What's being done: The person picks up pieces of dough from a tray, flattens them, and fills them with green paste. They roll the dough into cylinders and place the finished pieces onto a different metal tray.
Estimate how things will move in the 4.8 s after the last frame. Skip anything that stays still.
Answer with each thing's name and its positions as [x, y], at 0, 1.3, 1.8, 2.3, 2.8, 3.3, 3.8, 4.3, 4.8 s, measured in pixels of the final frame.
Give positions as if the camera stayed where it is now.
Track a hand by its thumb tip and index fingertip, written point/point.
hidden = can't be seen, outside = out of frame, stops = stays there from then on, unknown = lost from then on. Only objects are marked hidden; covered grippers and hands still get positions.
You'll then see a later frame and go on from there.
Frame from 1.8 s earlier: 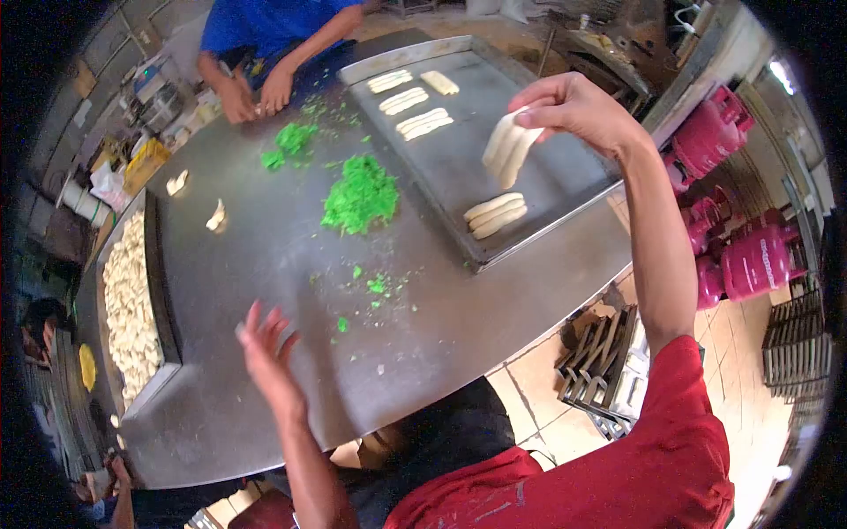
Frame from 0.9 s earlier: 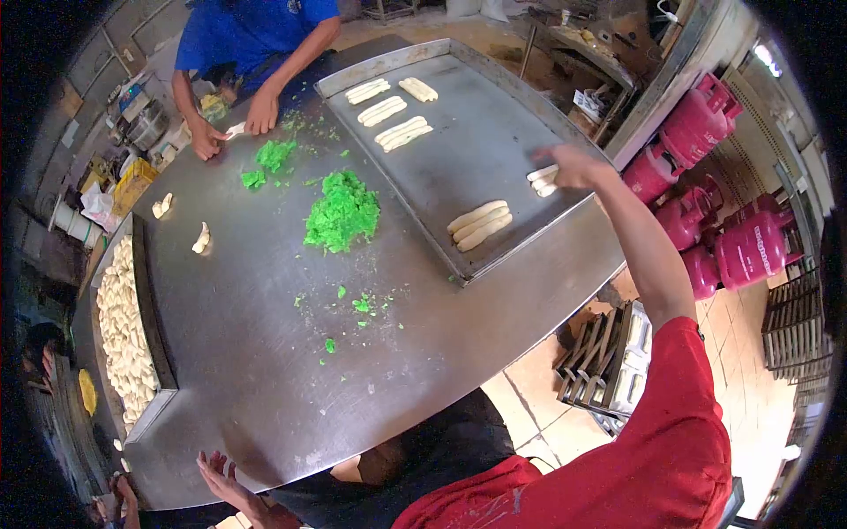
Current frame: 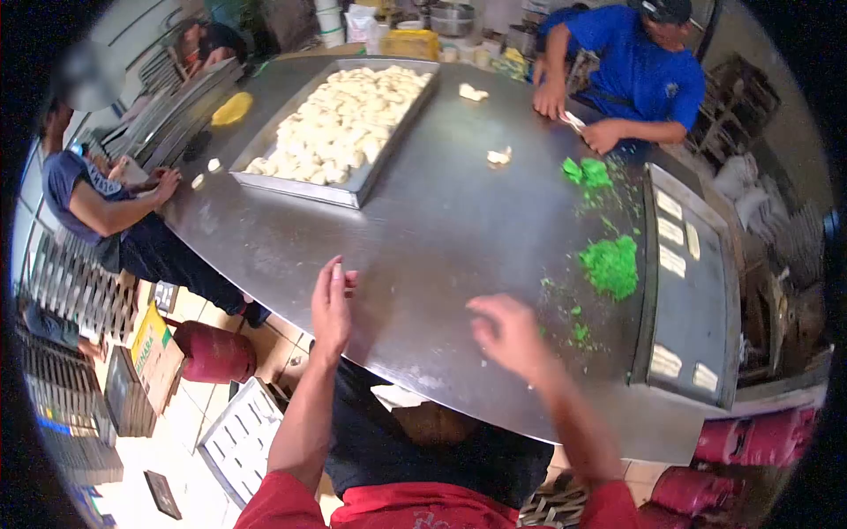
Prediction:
white dough piece: hidden hidden [387, 241] [469, 313] [443, 312] [400, 307] [402, 317] [526, 305] [634, 275]
white dough piece: hidden hidden [380, 198] [426, 283] [376, 266] stops
white dough piece: hidden hidden [421, 210] [473, 276] [470, 279] [412, 231] stops
left hand: [338, 269]/[342, 258] [329, 161]/[321, 153] [358, 204]/[389, 203] [434, 279]/[439, 276] [448, 319]/[441, 293] [377, 298]/[403, 297] [362, 291]/[391, 283] [434, 296]/[431, 274] [402, 311]/[397, 296]
right hand: [482, 323]/[476, 304] [397, 328]/[397, 323] [423, 272]/[418, 261] [478, 297]/[472, 282] [476, 302]/[469, 285] [449, 296]/[465, 266] [411, 334]/[418, 318] [524, 307]/[530, 294] [636, 284]/[633, 276]

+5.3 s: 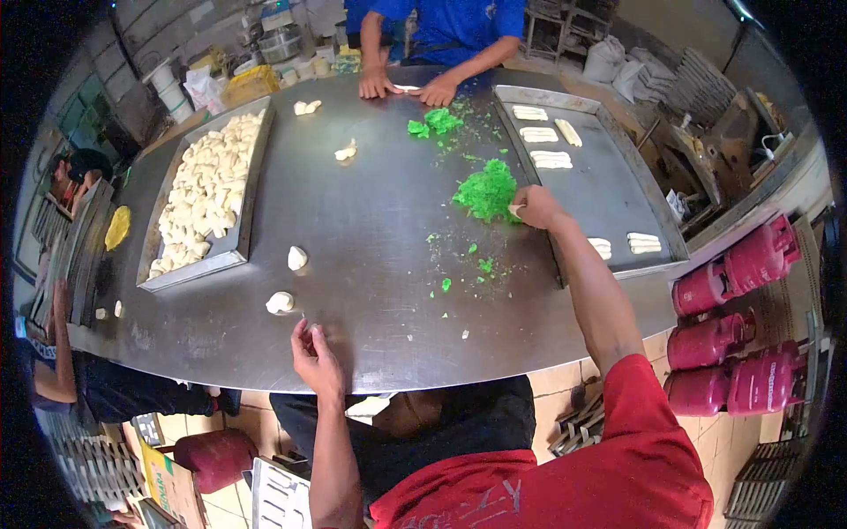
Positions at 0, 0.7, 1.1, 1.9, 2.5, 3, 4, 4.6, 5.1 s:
white dough piece: [515, 209] [482, 244] [442, 269] [488, 230] [521, 232] [422, 295] [351, 302] [363, 309] [353, 334]
left hand: [316, 329]/[305, 319] [391, 303]/[391, 288] [350, 316]/[349, 304] [351, 317]/[347, 305] [358, 320]/[353, 307] [408, 302]/[389, 283] [317, 317]/[335, 290] [350, 312]/[353, 295] [342, 326]/[326, 306]
right hand: [519, 208]/[515, 204] [489, 234]/[483, 226] [444, 286]/[438, 267] [484, 221]/[484, 214] [527, 220]/[523, 215] [440, 305]/[427, 280] [379, 296]/[365, 293] [380, 320]/[361, 287] [349, 322]/[339, 289]

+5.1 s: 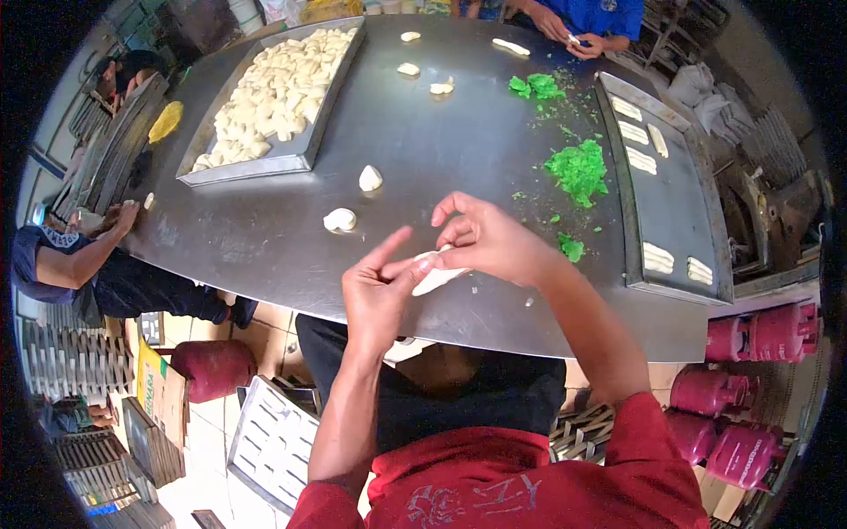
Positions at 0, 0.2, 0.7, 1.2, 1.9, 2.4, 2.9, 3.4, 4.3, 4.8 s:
white dough piece: [437, 271] [405, 281] [399, 288] [401, 293] [392, 286] [392, 284] [391, 283] [389, 277] [360, 248] [360, 248]
white dough piece: [340, 220] [340, 220] [340, 220] [340, 220] [340, 220] [340, 220] [340, 220] [340, 220] [339, 217] [435, 231]
left hand: [428, 258]/[409, 233] [392, 263]/[379, 245] [376, 295]/[344, 276] [384, 290]/[342, 272] [379, 309]/[349, 292] [378, 296]/[344, 286] [379, 284]/[338, 277] [365, 282]/[339, 269] [313, 246]/[315, 243] [425, 225]/[421, 210]
right hand: [439, 256]/[435, 218] [402, 275]/[391, 238] [422, 279]/[427, 272] [390, 293]/[399, 224] [425, 279]/[426, 216] [410, 271]/[425, 208] [400, 275]/[406, 215] [402, 253]/[414, 224] [342, 226]/[332, 208] [457, 229]/[462, 208]

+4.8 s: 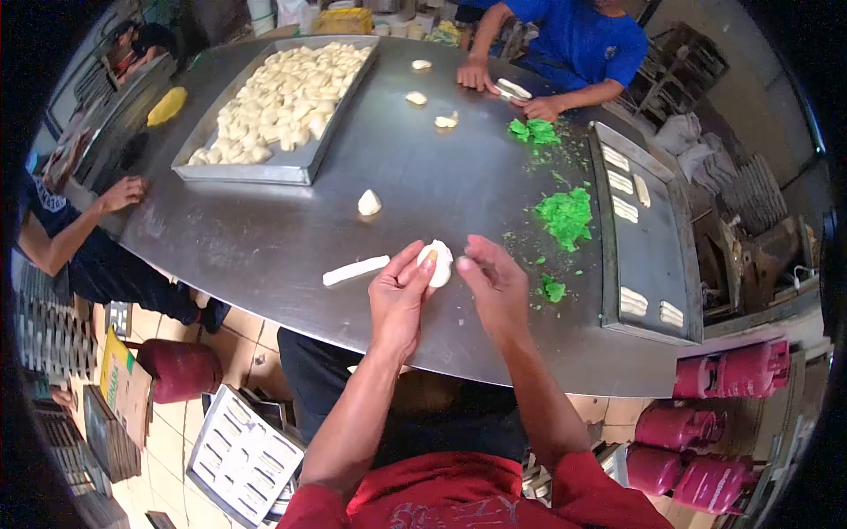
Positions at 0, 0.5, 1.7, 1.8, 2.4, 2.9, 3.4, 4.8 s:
white dough piece: [435, 263] [456, 292] [579, 285] [589, 284] [565, 285] [579, 276] [530, 310] [410, 305]
left hand: [430, 258]/[424, 242] [474, 266]/[473, 273] [434, 299]/[451, 295] [441, 298]/[456, 295] [448, 301]/[457, 297] [440, 306]/[446, 299] [480, 286]/[488, 286] [420, 312]/[413, 287]
right hand: [458, 265]/[463, 245] [475, 315]/[477, 288] [589, 285]/[582, 277] [605, 282]/[595, 272] [558, 301]/[566, 280] [578, 282]/[578, 275] [543, 310]/[535, 292] [432, 306]/[424, 294]

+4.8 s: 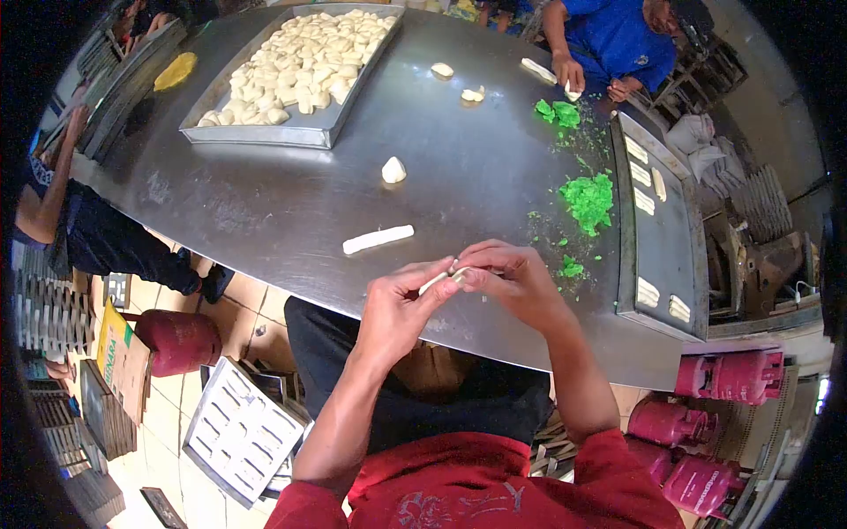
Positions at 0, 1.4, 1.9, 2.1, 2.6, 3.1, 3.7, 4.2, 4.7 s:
white dough piece: [379, 239] [379, 239] [379, 239] [379, 239] [379, 239] [379, 240] [403, 267] [405, 274] [389, 237]
white dough piece: [443, 278] [422, 290] [415, 285] [413, 284] [412, 281] [409, 280] [409, 280] [408, 284] [392, 246]
left hand: [456, 286]/[448, 259] [417, 283]/[366, 257] [395, 290]/[363, 273] [398, 278]/[363, 263] [397, 280]/[365, 254] [353, 256]/[346, 241] [373, 290]/[370, 276] [407, 309]/[393, 274] [359, 247]/[336, 216]
right hand: [468, 280]/[460, 267] [443, 277]/[465, 229] [437, 271]/[463, 218] [425, 275]/[452, 221] [432, 264]/[454, 223] [416, 236]/[410, 229] [450, 256]/[441, 251] [440, 278]/[432, 260] [426, 203]/[421, 186]

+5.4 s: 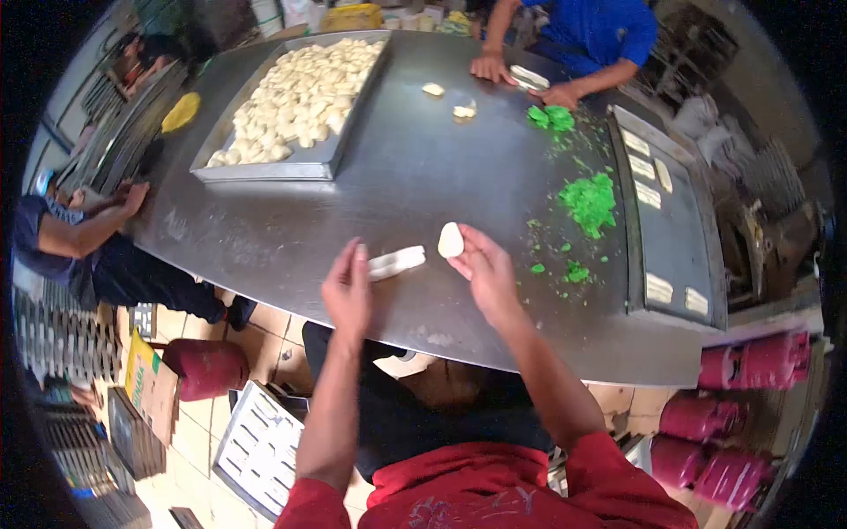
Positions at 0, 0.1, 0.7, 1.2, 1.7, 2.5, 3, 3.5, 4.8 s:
white dough piece: [450, 241] [452, 261] [493, 291] [572, 255] [581, 288] [467, 275] [478, 291] [479, 290] [428, 317]
left hand: [364, 251]/[357, 240] [432, 260]/[424, 247] [474, 259]/[493, 278] [460, 287]/[467, 283] [459, 286]/[468, 288] [408, 267]/[457, 260] [455, 273]/[477, 278] [481, 290]/[474, 271] [410, 315]/[382, 297]
right hand: [461, 247]/[458, 227] [465, 274]/[460, 250] [493, 308]/[494, 284] [582, 264]/[575, 257] [580, 300]/[575, 285] [489, 263]/[497, 240] [491, 296]/[482, 277] [500, 302]/[489, 272] [448, 293]/[473, 249]

